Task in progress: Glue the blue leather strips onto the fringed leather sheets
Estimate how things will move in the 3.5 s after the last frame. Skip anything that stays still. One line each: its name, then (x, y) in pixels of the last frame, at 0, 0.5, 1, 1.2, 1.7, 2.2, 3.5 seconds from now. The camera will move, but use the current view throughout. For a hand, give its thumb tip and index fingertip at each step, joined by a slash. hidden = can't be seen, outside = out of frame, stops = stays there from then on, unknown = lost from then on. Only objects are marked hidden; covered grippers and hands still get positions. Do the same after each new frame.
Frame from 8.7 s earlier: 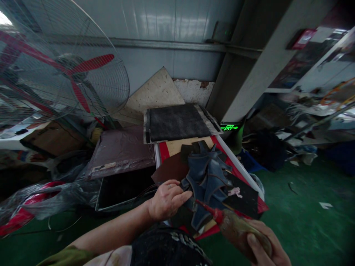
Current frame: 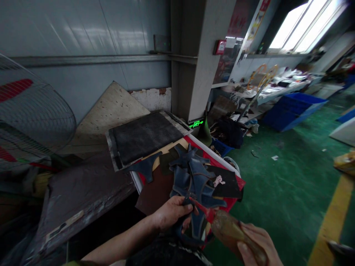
glue bottle with red nozzle: (232, 232) (226, 228) (233, 231) (244, 235) (239, 231) (246, 231) (221, 246)
left hand: (194, 205)/(196, 215) (194, 208)/(195, 217) (194, 203)/(194, 213) (194, 203)/(193, 212) (194, 207)/(193, 215) (186, 209)/(192, 208) (176, 209)/(183, 199)
right hand: (238, 239)/(238, 230) (233, 236)/(234, 227) (240, 238)/(241, 230) (249, 242)/(249, 233) (245, 234)/(245, 226) (253, 233)/(252, 225) (231, 244)/(228, 236)

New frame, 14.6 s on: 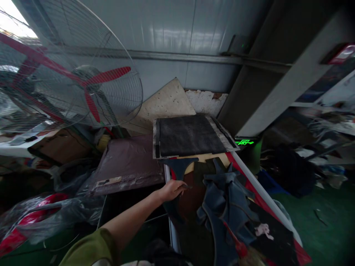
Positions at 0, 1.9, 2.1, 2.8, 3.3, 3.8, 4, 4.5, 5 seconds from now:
blue Y-shaped leather piece: (174, 207) (186, 171) stops
small blue leather strip: hidden (227, 178) (240, 198) (240, 236) (250, 258) (248, 256) (245, 254) (246, 251) (242, 244)
left hand: (186, 187)/(188, 189) (231, 174)/(233, 175) (235, 195)/(239, 192) (244, 246)/(242, 255) outside (255, 264)/outside (254, 263)/outside (234, 254)/(249, 254) (225, 247)/(244, 248)

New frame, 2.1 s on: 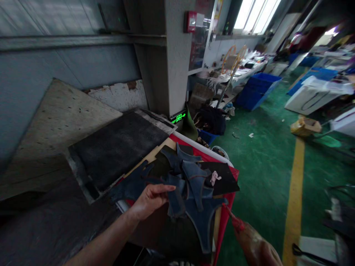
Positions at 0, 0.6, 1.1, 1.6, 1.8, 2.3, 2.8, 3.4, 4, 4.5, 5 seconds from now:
glue bottle with red nozzle: hidden hidden outside outside outside outside outside outside (232, 260) (264, 265) (234, 257)
small blue leather strip: (175, 197) (185, 246) outside (195, 265) outside outside outside outside (180, 260) (165, 223) hidden
large blue leather piece: (196, 178) (196, 178) (196, 178) (196, 178) (196, 178) (196, 178) (196, 178) (196, 178) (196, 178) (191, 180) (188, 199)
left hand: (169, 199)/(174, 189) (189, 258)/(194, 260) outside outside outside outside outside outside outside/(178, 260) (167, 225)/(168, 219) (168, 192)/(180, 197)

